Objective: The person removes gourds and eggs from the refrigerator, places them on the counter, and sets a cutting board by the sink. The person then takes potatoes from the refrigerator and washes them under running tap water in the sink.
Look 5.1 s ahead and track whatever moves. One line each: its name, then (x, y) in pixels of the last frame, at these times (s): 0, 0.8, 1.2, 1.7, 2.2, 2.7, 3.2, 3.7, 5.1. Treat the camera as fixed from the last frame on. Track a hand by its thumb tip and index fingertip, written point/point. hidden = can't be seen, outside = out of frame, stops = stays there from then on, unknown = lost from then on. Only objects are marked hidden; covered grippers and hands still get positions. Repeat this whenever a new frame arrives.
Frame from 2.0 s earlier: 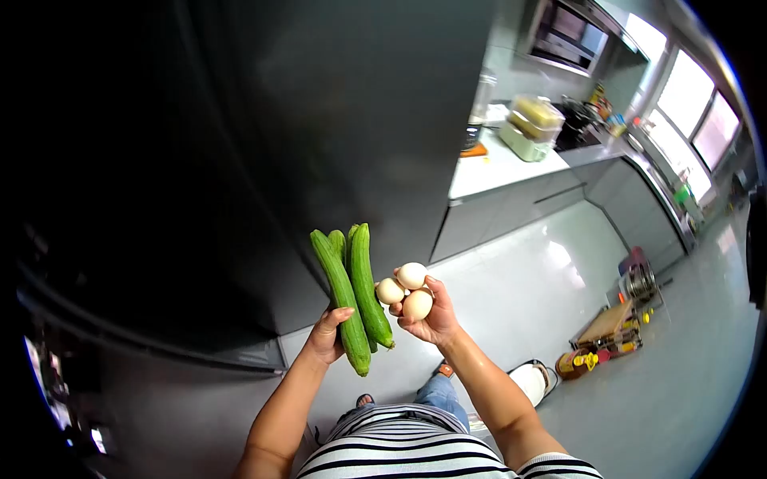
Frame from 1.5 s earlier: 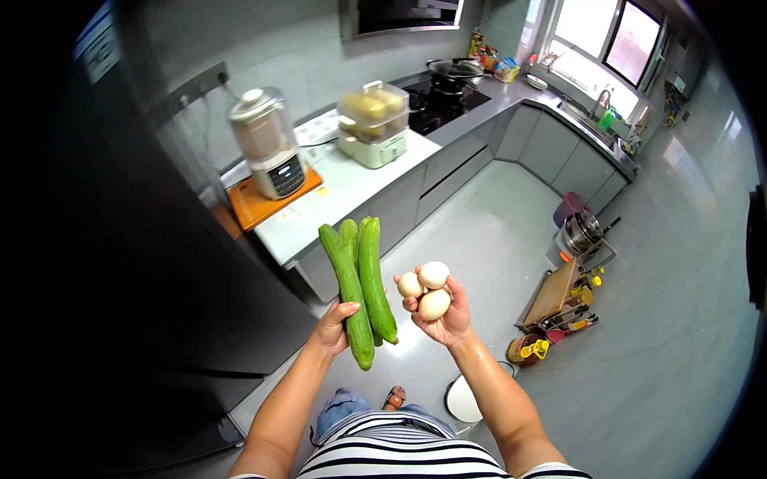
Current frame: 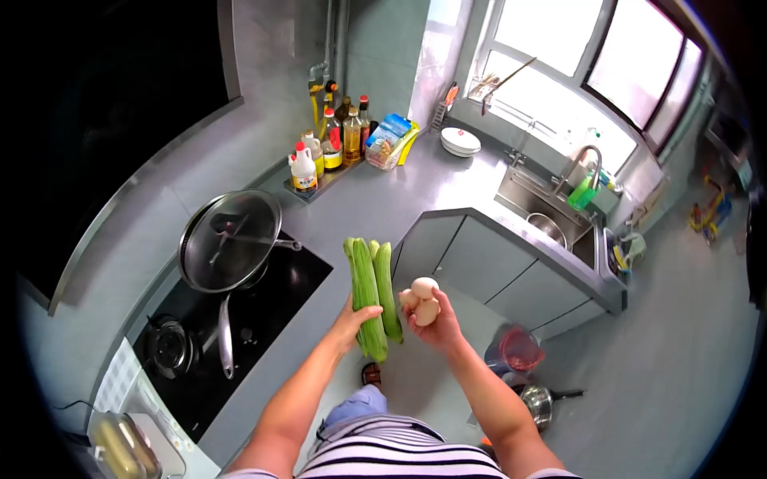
bunch of green gourds: (370, 293) (352, 208) (348, 210) stops
three eggs: (421, 301) (377, 177) (360, 174) (357, 173) (355, 173) (355, 179) stops
left hand: (381, 308)/(376, 285) (373, 202)/(347, 197) (369, 204)/(342, 199) (360, 208)/(334, 199) (359, 206)/(333, 200) (358, 205)/(334, 197) (366, 199)/(353, 181) (473, 205)/(477, 188) (520, 443)/(535, 445)
right hand: (435, 289)/(413, 288) (377, 175)/(375, 166) (362, 173)/(357, 162) (359, 174)/(354, 163) (364, 178)/(358, 153) (372, 184)/(371, 158) (391, 202)/(384, 188) (497, 219)/(503, 209) outside

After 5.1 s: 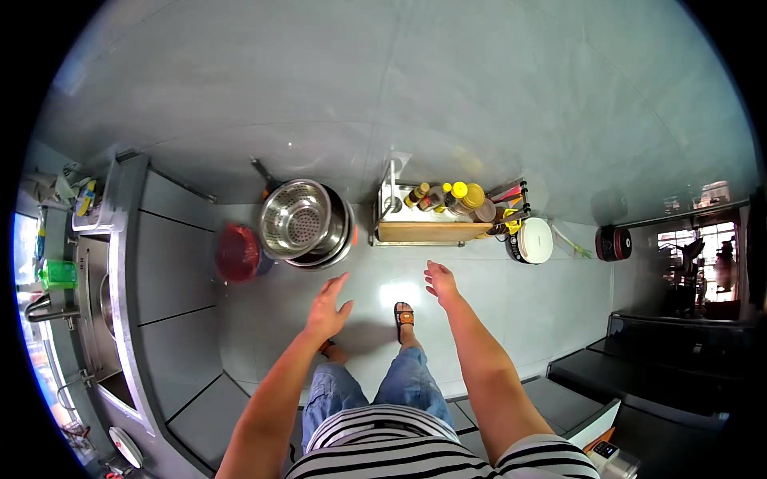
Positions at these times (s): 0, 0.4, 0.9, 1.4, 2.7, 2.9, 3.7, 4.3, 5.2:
wooden cutting board: (431, 231) (431, 231) (433, 233) (438, 258) (158, 405) (153, 416) (169, 451) (134, 407) (137, 395)
left hand: (350, 304)/(346, 273) (422, 259)/(418, 239) (419, 269)/(413, 255) (397, 283)/(383, 268) (202, 478)/(206, 470) outside/(209, 475) (187, 458)/(193, 454) (148, 449)/(148, 445) (150, 443)/(146, 451)
right hand: (427, 262)/(427, 266) (455, 228)/(453, 239) (450, 222)/(444, 225) (456, 266)/(451, 266) (160, 402)/(159, 399) (140, 399)/(143, 400) (145, 426)/(155, 422) (108, 351)/(110, 342) (109, 339)/(102, 323)

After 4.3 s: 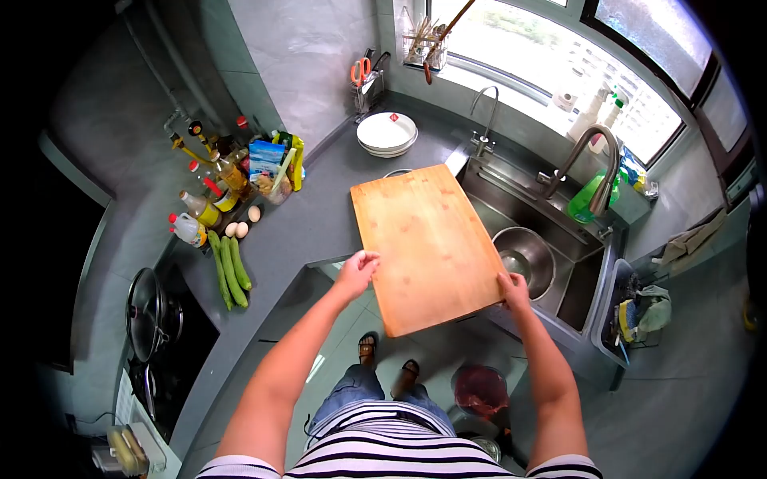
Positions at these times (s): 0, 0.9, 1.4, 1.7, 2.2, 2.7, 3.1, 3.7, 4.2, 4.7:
wooden cutting board: (428, 248) (435, 239) (381, 224) (375, 216) (361, 211) (361, 211) (361, 211) (361, 211) (361, 211) hidden
left hand: (376, 261)/(379, 260) (379, 221)/(373, 192) (331, 250)/(307, 223) (330, 247)/(303, 226) (281, 242)/(258, 224) (230, 266)/(210, 261) (228, 284)/(224, 282) (226, 290)/(217, 285) (206, 352)/(196, 348) outside
right hand: (500, 275)/(504, 275) (507, 261)/(524, 255) (450, 194)/(465, 183) (440, 179)/(452, 169) (357, 199)/(354, 175) (276, 228)/(268, 210) (245, 265)/(239, 245) (259, 263)/(251, 246) (213, 329)/(201, 324) outside

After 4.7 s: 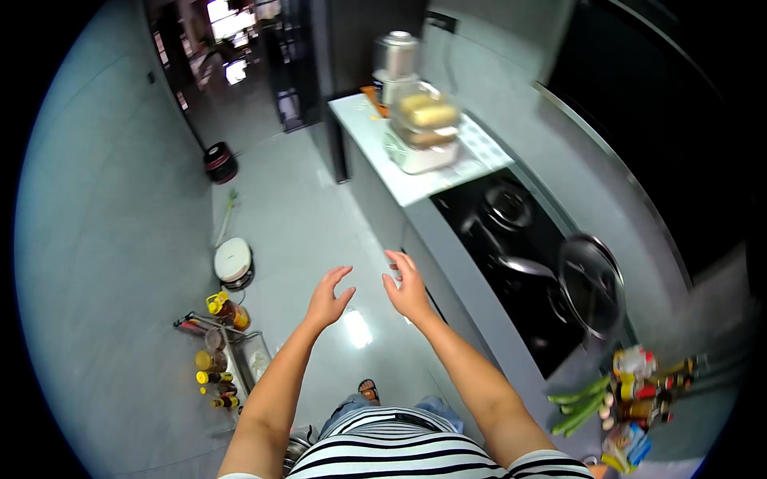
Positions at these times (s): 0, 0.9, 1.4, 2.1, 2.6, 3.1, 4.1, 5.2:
dark refrigerator door: (342, 54) (342, 54) (342, 54) (361, 36) (290, 50) (272, 88) (306, 142) (306, 142)
left hand: (352, 290)/(350, 270) (243, 130)/(240, 123) (252, 81)/(254, 74) (266, 69)/(272, 67) (255, 76)/(266, 73) (241, 97)/(249, 93) (282, 107)/(289, 109) (324, 126)/(330, 120)
right hand: (386, 278)/(388, 254) (272, 111)/(270, 105) (293, 70)/(293, 65) (292, 59)/(298, 57) (251, 71)/(249, 74) (237, 91)/(239, 90) (282, 112)/(289, 113) (323, 127)/(329, 124)

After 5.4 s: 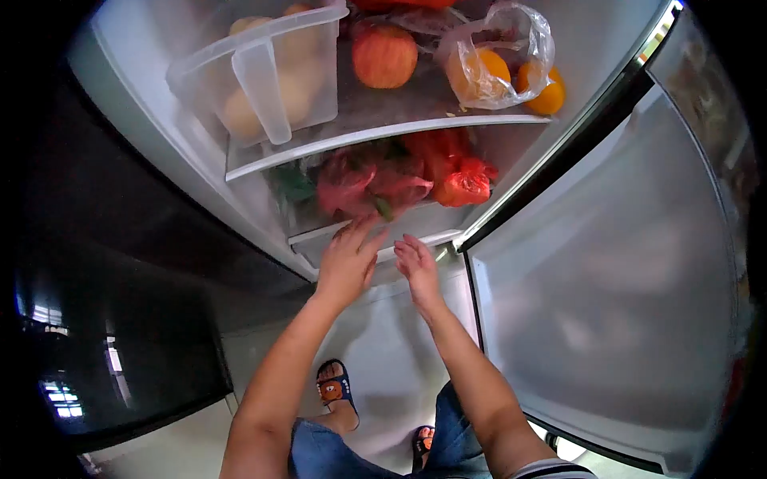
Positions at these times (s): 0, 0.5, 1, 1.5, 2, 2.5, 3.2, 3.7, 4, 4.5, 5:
clear refrigerator drawer: (378, 249) (395, 242) (401, 262) (401, 264) (400, 268) stops
oblong yellow potato: hidden hidden hidden hidden hidden (399, 267) (379, 258) (380, 273) (371, 290) (367, 290) (364, 266)
clear plastic bag of potatoes: hidden (380, 261) (380, 261) (380, 261) (368, 262) (364, 259) (345, 249) stops
left hand: (370, 259)/(385, 230) (367, 280)/(374, 244) (384, 321)/(383, 298) (384, 320)/(383, 297) (371, 298)/(379, 294) (351, 284)/(351, 264) (385, 279)/(378, 255) (373, 290)/(365, 274) (358, 303)/(363, 286) (353, 301)/(360, 282) (361, 283)/(353, 262)
right hand: (399, 253)/(405, 236) (402, 257)/(401, 253) (417, 299)/(414, 292) (420, 297)/(414, 293) (390, 270)/(396, 268) (416, 271)/(425, 265) (386, 246)/(385, 255) (428, 269)/(422, 266) (426, 249)/(414, 238) (405, 293)/(414, 282) (391, 290)/(407, 277)

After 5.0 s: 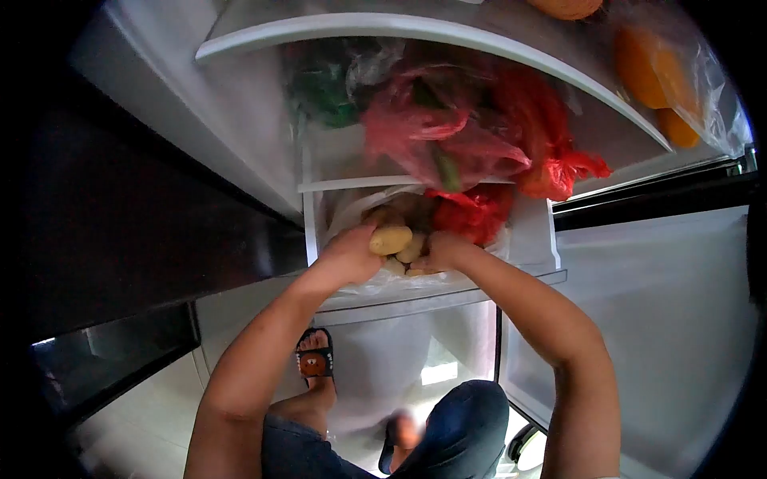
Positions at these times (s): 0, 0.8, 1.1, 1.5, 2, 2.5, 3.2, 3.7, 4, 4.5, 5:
oblong yellow potato: (391, 239) (400, 234) (390, 232) (377, 218) (382, 222) (382, 229) (362, 213) (364, 215) (363, 219) (377, 237) (368, 250)
oval yellow potato: (435, 254) (428, 254) (415, 250) (388, 233) (385, 264) (385, 264) hidden hidden hidden hidden hidden
large round potato: hidden hidden hidden hidden hidden hidden (384, 230) (387, 232) (397, 236) (429, 250) (418, 262)
left hand: (384, 262)/(376, 229) (399, 228)/(414, 225) (385, 212)/(409, 221) (383, 211)/(380, 205) (398, 217)/(383, 209) (392, 222)/(383, 218) (363, 195)/(370, 190) (362, 195)/(369, 188) (358, 197)/(373, 198) (360, 207)/(409, 225) (347, 223)/(396, 236)
right hand: (412, 271)/(432, 257) (440, 230)/(443, 254) (431, 221)/(434, 248) (442, 279)/(436, 277) (435, 282)/(421, 278) (437, 264)/(426, 236) (388, 234)/(379, 198) (393, 241)/(385, 208) (398, 242)/(397, 213) (465, 247)/(455, 228) (451, 255)/(445, 255)

